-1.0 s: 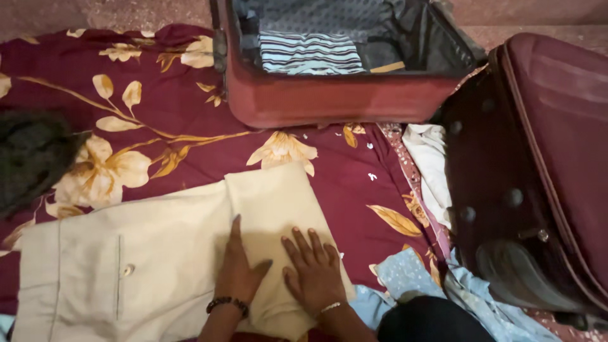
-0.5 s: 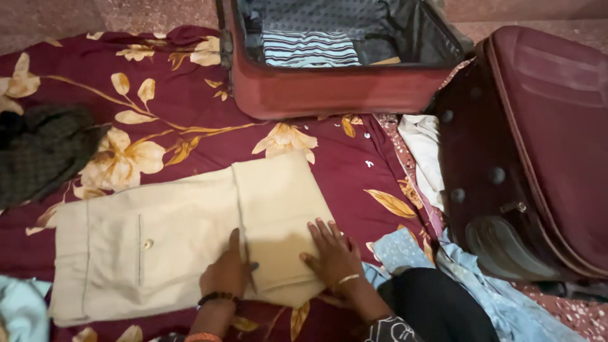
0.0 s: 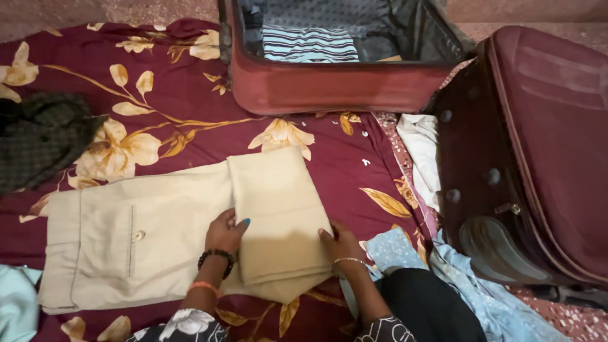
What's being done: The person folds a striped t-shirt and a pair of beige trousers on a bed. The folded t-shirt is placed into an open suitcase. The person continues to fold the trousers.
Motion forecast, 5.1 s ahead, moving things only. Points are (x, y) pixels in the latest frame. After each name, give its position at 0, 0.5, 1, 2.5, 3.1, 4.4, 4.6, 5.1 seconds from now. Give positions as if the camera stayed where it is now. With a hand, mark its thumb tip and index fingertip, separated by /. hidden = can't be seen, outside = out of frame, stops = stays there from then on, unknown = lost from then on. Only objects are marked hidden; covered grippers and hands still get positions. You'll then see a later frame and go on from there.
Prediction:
beige trousers: (190, 233) (186, 236) (189, 240) (215, 237) (213, 237) (239, 230) stops
left hand: (248, 223)/(236, 210) (239, 221)/(220, 198) (245, 232)/(222, 206) (147, 233)/(148, 234) (158, 233)/(166, 233) (231, 252)/(221, 232) (223, 225)/(186, 196) (241, 235)/(211, 201)
right hand: (321, 231)/(323, 223) (311, 231)/(316, 225) (300, 216)/(306, 209) (159, 247)/(171, 212) (155, 256)/(155, 234) (315, 211)/(319, 209) (284, 207)/(296, 184) (280, 218)/(294, 189)

